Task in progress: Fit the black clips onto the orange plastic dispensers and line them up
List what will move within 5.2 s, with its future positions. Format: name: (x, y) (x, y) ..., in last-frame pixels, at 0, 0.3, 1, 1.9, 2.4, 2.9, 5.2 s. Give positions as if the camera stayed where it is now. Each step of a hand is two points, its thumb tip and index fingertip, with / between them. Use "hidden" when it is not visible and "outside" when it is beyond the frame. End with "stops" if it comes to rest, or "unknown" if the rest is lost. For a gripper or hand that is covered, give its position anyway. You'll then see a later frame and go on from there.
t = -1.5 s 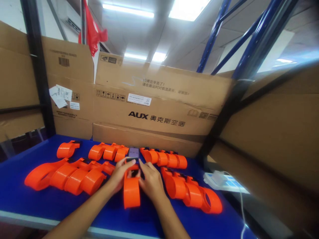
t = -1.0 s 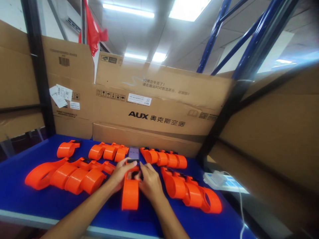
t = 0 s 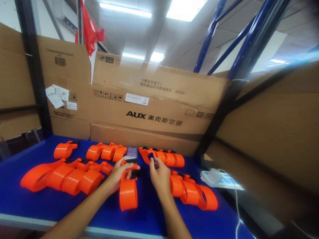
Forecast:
orange plastic tape dispenser: (128, 191) (126, 189) (128, 192) (120, 182) (127, 193) (132, 193) hidden
black clip: (131, 161) (130, 159) (131, 161) (136, 170) hidden hidden hidden
small metal blade: hidden hidden hidden hidden (130, 160) (137, 161) (129, 172)
dark blue plastic piece: (151, 157) (150, 166) hidden hidden hidden hidden hidden
left hand: (134, 163)/(134, 159) (131, 163)/(132, 159) (134, 166)/(133, 162) (124, 155)/(128, 156) (133, 166)/(134, 160) (138, 169)/(137, 160) unknown
right hand: (152, 158)/(150, 160) (151, 162)/(149, 165) (140, 168)/(138, 156) (141, 171)/(140, 170) (139, 165)/(138, 160) (142, 162)/(142, 163) (133, 169)/(130, 168)

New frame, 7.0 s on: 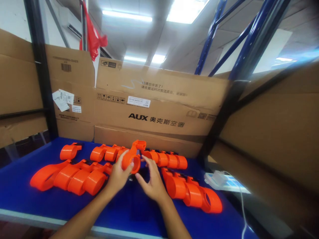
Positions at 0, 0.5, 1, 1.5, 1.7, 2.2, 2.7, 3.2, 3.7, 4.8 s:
orange plastic tape dispenser: (132, 159) (89, 139) (87, 151) stops
orange plastic tape dispenser: (69, 152) (69, 152) (69, 152) (71, 151) (72, 139) (129, 152) (140, 170) (142, 177) (138, 183) (136, 184)
black clip: (75, 143) hidden hidden hidden (81, 134) (139, 143) (150, 155) (145, 154) (141, 156) (138, 155)
left hand: (132, 162)/(129, 151) (91, 138)/(89, 133) (92, 148)/(91, 145) (79, 144)/(74, 145) (80, 136)/(75, 135) (129, 154)/(128, 148) (132, 154)/(138, 153) (141, 157)/(142, 155) (138, 159)/(138, 155) (135, 157)/(134, 161)
right hand: (138, 173)/(143, 156) (143, 166)/(142, 159) (143, 167)/(140, 164) (144, 167)/(140, 166) (144, 167)/(140, 166) (147, 163)/(148, 152) (151, 158)/(150, 153) (148, 161)/(148, 152) (143, 165)/(143, 169) (144, 167)/(142, 167)

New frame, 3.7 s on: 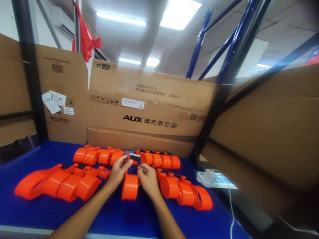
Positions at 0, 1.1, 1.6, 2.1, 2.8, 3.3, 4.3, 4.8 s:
orange plastic tape dispenser: (130, 184) (128, 185) (122, 179) (124, 183) (132, 193) (131, 195) (127, 193) (127, 196)
black clip: (135, 157) (132, 156) (127, 154) (128, 153) (131, 164) stops
dark blue plastic piece: hidden (138, 161) (149, 168) (145, 174) hidden hidden hidden hidden
left hand: (132, 160)/(132, 156) (129, 159)/(129, 162) (123, 154)/(126, 160) (126, 156)/(127, 162) (135, 165)/(134, 166) (134, 165)/(133, 168) (134, 164)/(133, 166) (131, 162)/(133, 167)
right hand: (138, 166)/(137, 170) (138, 168)/(136, 168) (150, 168)/(148, 163) (147, 172)/(146, 176) (138, 171)/(138, 160) (138, 171)/(136, 162) (139, 172)/(136, 161) (137, 172)/(136, 164)

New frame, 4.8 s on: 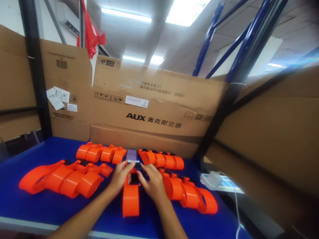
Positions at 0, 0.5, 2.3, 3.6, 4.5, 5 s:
orange plastic tape dispenser: (131, 197) (127, 199) (122, 184) (131, 193) (118, 181) (112, 173)
black clip: (133, 163) (133, 163) (137, 172) hidden hidden hidden
small metal blade: hidden hidden hidden (139, 160) (147, 158) (128, 172)
left hand: (134, 161)/(135, 166) (134, 163)/(134, 167) (124, 149)/(127, 159) (138, 165)/(138, 161) (124, 152)/(124, 155) (115, 145)/(118, 153)
right hand: (140, 172)/(139, 163) (147, 168)/(142, 167) (143, 170)/(140, 165) (144, 162)/(142, 161) (150, 161)/(148, 161) (130, 171)/(129, 167)

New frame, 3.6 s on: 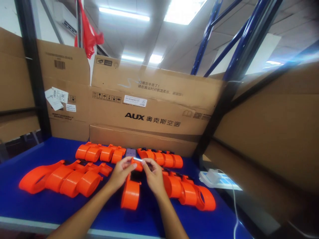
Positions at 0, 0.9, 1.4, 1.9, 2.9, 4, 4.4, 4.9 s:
orange plastic tape dispenser: (131, 192) (117, 180) (111, 172) (123, 174) (99, 143) (70, 154) stops
orange plastic tape dispenser: (36, 179) (36, 179) (36, 179) (36, 179) (36, 179) (36, 179) (57, 168) (84, 154)
small metal blade: (138, 159) (146, 157) (128, 171) hidden hidden hidden hidden hidden
left hand: (137, 164)/(137, 160) (122, 152)/(123, 154) (114, 144)/(117, 152) (121, 150)/(122, 150) (100, 144)/(99, 135) (62, 170)/(58, 169) unknown
right hand: (142, 161)/(141, 160) (149, 159)/(147, 160) (129, 170)/(129, 166) (135, 172)/(135, 158) (150, 162)/(146, 154) (151, 162)/(143, 162) (150, 162)/(143, 164) (146, 163)/(141, 162)

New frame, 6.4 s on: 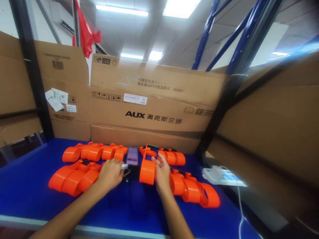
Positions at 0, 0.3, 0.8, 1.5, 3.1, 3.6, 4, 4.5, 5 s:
orange plastic tape dispenser: (148, 169) (147, 170) (139, 176) (130, 183) hidden (123, 180) (125, 183) (130, 191) (128, 194)
dark blue plastic piece: hidden hidden hidden hidden (147, 162) (148, 173) hidden hidden hidden
left hand: (123, 170)/(124, 167) (127, 171)/(131, 166) (135, 155)/(139, 157) (133, 157)/(134, 155) unknown
right hand: (152, 157)/(155, 151) (152, 157)/(155, 152) (143, 159)/(141, 155) (140, 165)/(139, 170) (146, 164)/(144, 157) (152, 171)/(149, 168) (149, 168)/(147, 167) (139, 168)/(139, 157) (138, 170)/(136, 160)

